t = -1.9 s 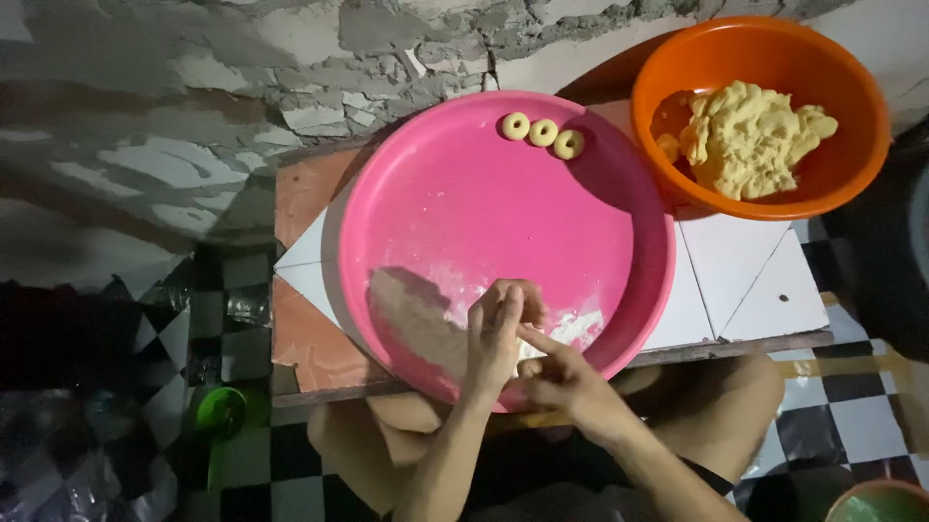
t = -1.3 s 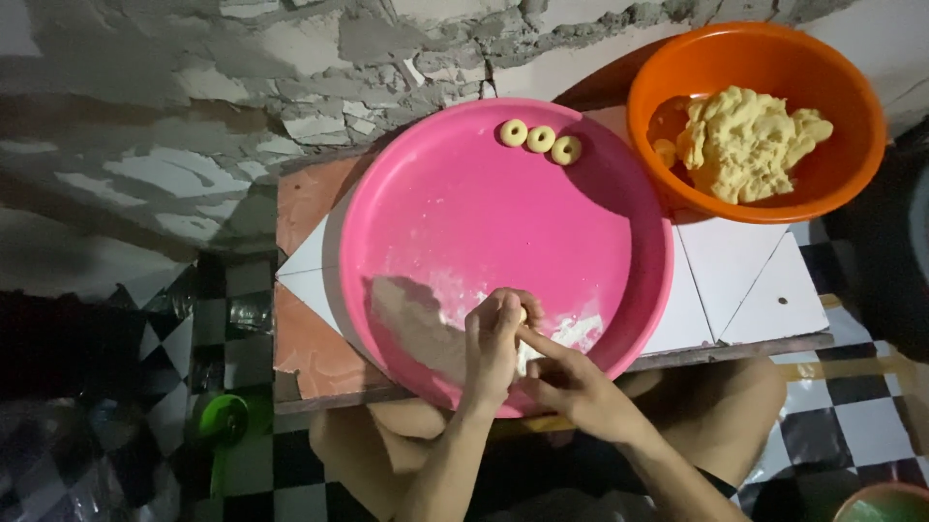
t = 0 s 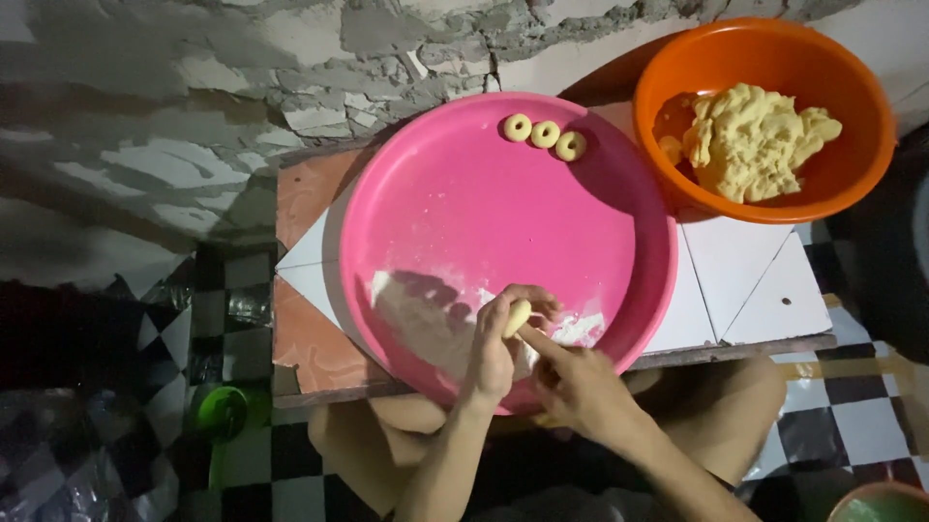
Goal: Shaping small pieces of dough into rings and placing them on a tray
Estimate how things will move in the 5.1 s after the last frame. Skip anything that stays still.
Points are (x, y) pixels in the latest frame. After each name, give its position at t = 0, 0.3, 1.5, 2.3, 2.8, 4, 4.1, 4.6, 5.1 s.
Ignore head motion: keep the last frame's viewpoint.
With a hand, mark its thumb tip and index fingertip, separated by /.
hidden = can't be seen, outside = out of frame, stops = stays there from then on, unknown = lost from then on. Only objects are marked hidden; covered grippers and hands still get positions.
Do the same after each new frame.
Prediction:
yellow dough ring: (517, 318) (517, 317) (520, 313) (520, 315) (520, 317) (509, 314) (510, 316) (544, 314) (595, 218)
left hand: (506, 300)/(549, 301) (522, 303)/(536, 311) (522, 296)/(530, 306) (521, 306)/(530, 325) (514, 309)/(537, 314) (497, 290)/(532, 301) (502, 297)/(536, 303) (493, 323)/(514, 304) (465, 331)/(460, 320)
right hand: (544, 380)/(515, 329) (528, 401)/(504, 320) (528, 395)/(507, 317) (535, 395)/(509, 327) (540, 406)/(518, 326) (509, 360)/(508, 327) (510, 359)/(501, 334) (592, 310)/(551, 326) (590, 238)/(589, 232)

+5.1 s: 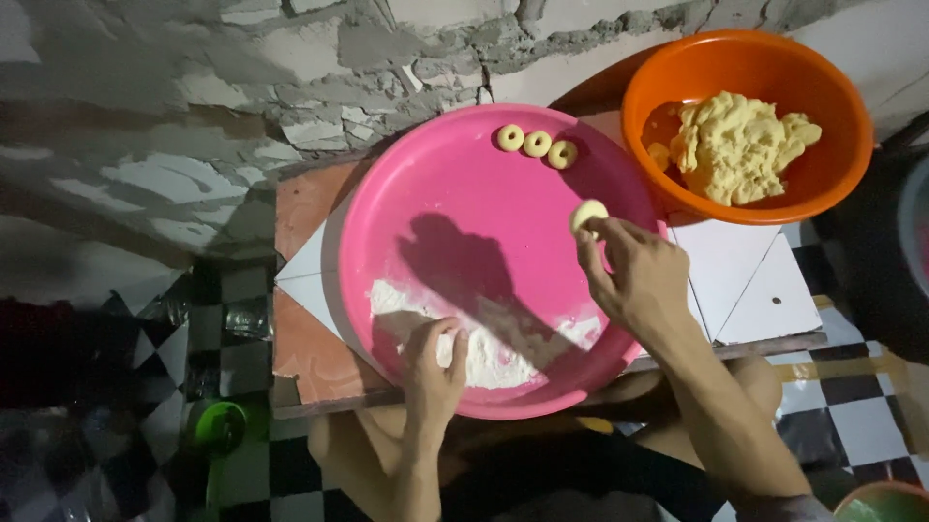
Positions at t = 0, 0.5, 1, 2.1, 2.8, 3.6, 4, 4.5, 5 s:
yellow dough ring: (588, 219) (553, 241) (553, 242) (556, 236) (548, 246) (497, 303) (511, 306) (522, 305) (558, 224)
left hand: (463, 333)/(458, 322) (472, 334)/(466, 323) (472, 336)/(468, 327) (475, 339)/(471, 328) (477, 338)/(472, 329) (462, 284)/(493, 279) (477, 290)/(512, 279) (506, 320)/(530, 287) (480, 339)/(476, 326)
right hand: (583, 239)/(582, 233) (540, 268)/(557, 248) (559, 242)/(558, 245) (556, 231)/(556, 238) (537, 258)/(554, 245) (535, 320)/(516, 305) (521, 338)/(513, 313) (548, 324)/(510, 313) (553, 238)/(566, 250)

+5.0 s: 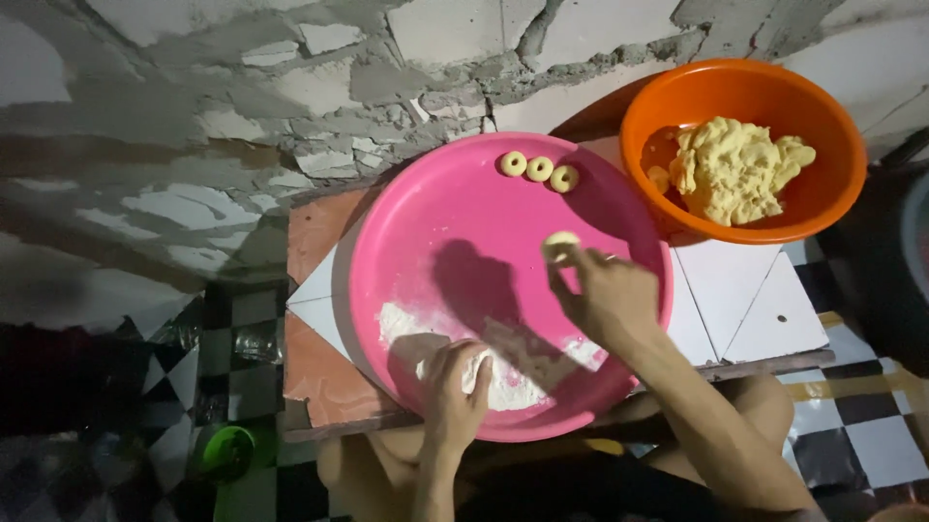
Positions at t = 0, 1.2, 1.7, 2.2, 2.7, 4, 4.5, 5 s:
yellow dough ring: (560, 246) (552, 265) (516, 293) (499, 336) (496, 342) (493, 341) (493, 339) (498, 348)
left hand: (488, 360)/(483, 346) (494, 363)/(492, 349) (462, 314)/(480, 299) (469, 324)/(509, 313) (467, 325)/(506, 319) (452, 316)/(493, 301) (466, 320)/(500, 301) (498, 356)/(525, 321)
right hand: (556, 260)/(569, 271) (552, 275)/(563, 269) (526, 318)/(522, 304) (508, 366)/(503, 352) (506, 368)/(506, 357) (645, 286)/(631, 276) (499, 380)/(497, 343) (528, 372)/(498, 359)

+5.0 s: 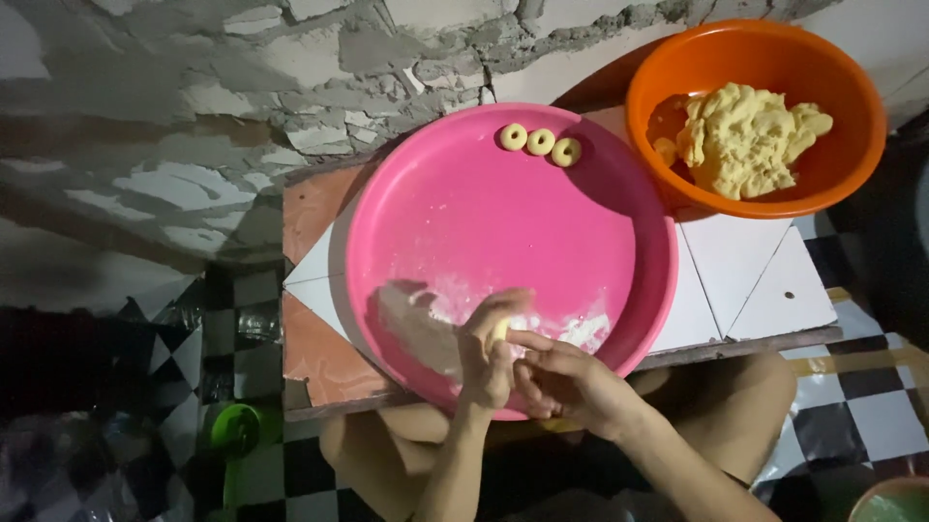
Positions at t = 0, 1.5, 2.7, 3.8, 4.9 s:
yellow dough ring: (498, 334) (555, 252) (556, 246) (496, 332) (554, 252)
left hand: (498, 342)/(526, 305) (481, 321)/(488, 315) (485, 320)/(491, 315) (454, 310)/(502, 310) (499, 321)/(517, 312)
right hand: (528, 357)/(498, 343) (552, 287)/(560, 267) (547, 276)/(557, 255) (518, 368)/(498, 349) (546, 273)/(558, 257)

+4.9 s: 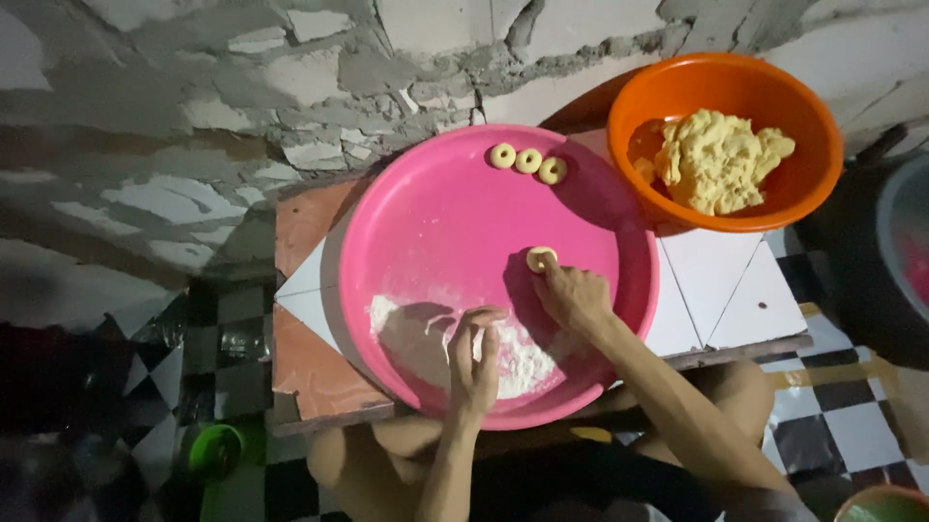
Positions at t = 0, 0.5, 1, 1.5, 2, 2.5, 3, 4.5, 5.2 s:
yellow dough ring: (541, 260) (586, 221) (545, 251) (490, 301) (488, 303) (500, 315) (516, 298) (506, 214) (513, 213)
left hand: (490, 322)/(507, 314) (492, 320)/(509, 313) (488, 318)/(505, 311) (466, 275)/(489, 272) (446, 279)/(480, 265) (478, 276)/(522, 285) (499, 293)/(516, 278) (483, 355)/(474, 338) (530, 234)/(514, 203)
right hand: (534, 279)/(545, 264) (583, 228)/(586, 235) (543, 270)/(551, 265) (520, 335)/(516, 314) (524, 325)/(518, 304) (503, 344)/(491, 324) (530, 325)/(514, 305) (524, 227)/(520, 220) (651, 263)/(659, 256)

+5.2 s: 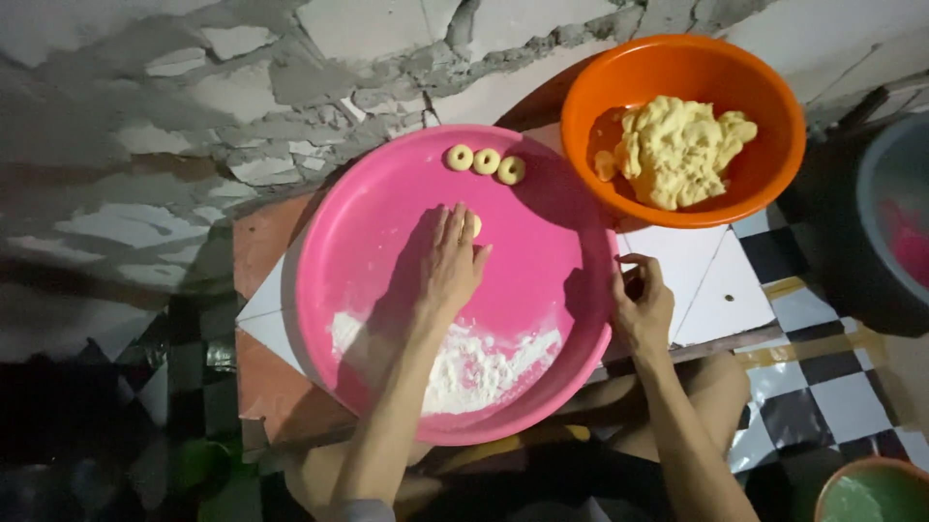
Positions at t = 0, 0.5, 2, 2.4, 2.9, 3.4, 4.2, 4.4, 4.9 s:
yellow dough ring: (470, 226) (463, 221) (423, 168) (431, 158) (433, 156) (431, 157) (434, 167) stops
left hand: (490, 247)/(472, 216) (478, 232)/(458, 201) (444, 181)/(423, 160) (445, 171)/(423, 149) (449, 173)/(423, 151) (451, 177)/(420, 150) (410, 311)/(401, 296) (402, 319)/(395, 307) (409, 317)/(405, 304)

